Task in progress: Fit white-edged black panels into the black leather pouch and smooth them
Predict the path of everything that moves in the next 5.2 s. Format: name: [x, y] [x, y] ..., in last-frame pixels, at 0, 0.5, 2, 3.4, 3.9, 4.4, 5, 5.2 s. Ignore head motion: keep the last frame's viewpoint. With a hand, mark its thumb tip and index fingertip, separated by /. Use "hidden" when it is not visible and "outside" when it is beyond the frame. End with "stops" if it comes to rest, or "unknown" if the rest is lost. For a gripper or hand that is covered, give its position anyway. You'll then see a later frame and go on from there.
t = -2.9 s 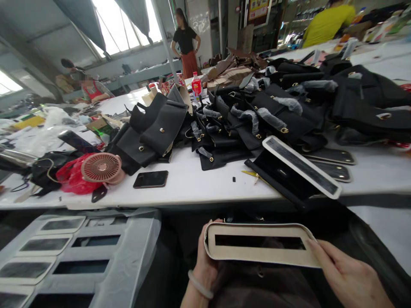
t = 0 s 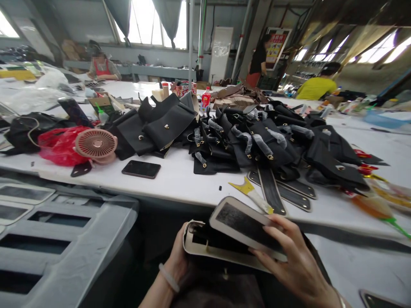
black leather pouch with cream rim: [222, 259] [220, 259] [217, 265] [206, 265] [197, 260] [194, 262] [193, 263] [193, 265]
white-edged black panel with lining: [247, 228] [243, 230] [224, 245] hidden hidden [229, 243] [233, 243] [232, 243]
right hand: [260, 243]/[265, 230] [263, 252]/[254, 238] [241, 268]/[230, 241] unknown

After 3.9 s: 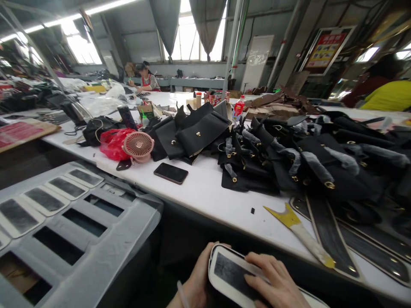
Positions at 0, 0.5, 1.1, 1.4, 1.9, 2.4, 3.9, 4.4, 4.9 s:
black leather pouch with cream rim: [222, 296] [218, 298] [218, 301] [217, 303] [219, 306] outside hidden outside outside
white-edged black panel with lining: hidden [266, 290] [273, 293] [272, 293] [275, 298] [275, 297] hidden [273, 292] [277, 293]
left hand: [219, 240]/[227, 253] [218, 240]/[227, 250] [218, 240]/[224, 248] [217, 241]/[222, 249] [215, 244]/[224, 248] [218, 248]/[226, 245] unknown

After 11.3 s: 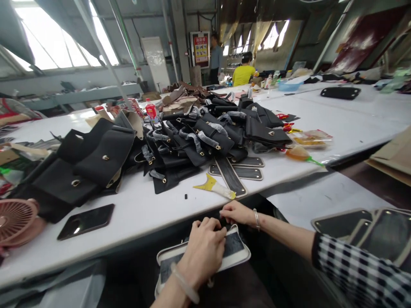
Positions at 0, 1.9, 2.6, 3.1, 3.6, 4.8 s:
black leather pouch with cream rim: [222, 274] [195, 292] [179, 299] [203, 281] [204, 284] [183, 288]
white-edged black panel with lining: [203, 256] [196, 265] [188, 268] [205, 260] [203, 261] [199, 259]
right hand: [217, 214]/[221, 221] [175, 243]/[176, 249] [161, 260]/[153, 259] [192, 242]/[183, 240] [198, 244]/[188, 242] unknown

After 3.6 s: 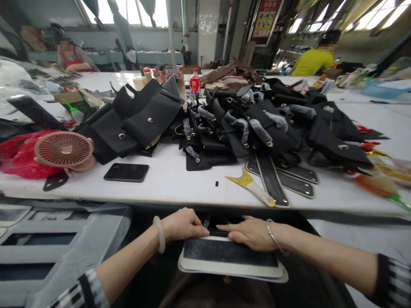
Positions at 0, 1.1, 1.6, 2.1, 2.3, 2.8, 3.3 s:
black leather pouch with cream rim: [230, 277] [209, 270] [212, 267] [212, 274] [211, 276] [207, 275] [233, 278]
left hand: [206, 232]/[196, 241] [257, 261]/[257, 266] [257, 260]/[257, 263] [260, 261]/[261, 262] [262, 263]/[263, 266] [252, 264]/[257, 272] [226, 269]/[231, 276]

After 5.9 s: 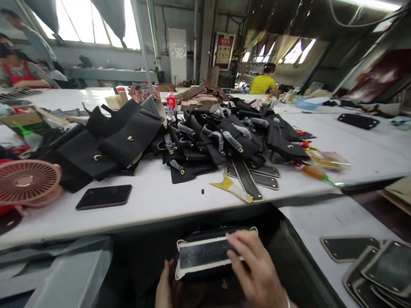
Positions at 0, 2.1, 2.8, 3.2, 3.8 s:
black leather pouch with cream rim: [212, 275] [238, 262] [239, 265] stops
white-edged black panel with lining: [215, 252] [229, 246] [229, 247] stops
yellow forked smoothing tool: [232, 188] [286, 276] [283, 282] [280, 281] [278, 281]
left hand: [165, 256]/[173, 256] [264, 259]/[273, 255] [266, 257]/[273, 242] [267, 254]/[273, 240] [263, 253]/[273, 241]
right hand: [234, 247]/[227, 233] [277, 263]/[277, 268] [278, 269]/[281, 277] [274, 267]/[277, 276] [270, 265]/[273, 276]

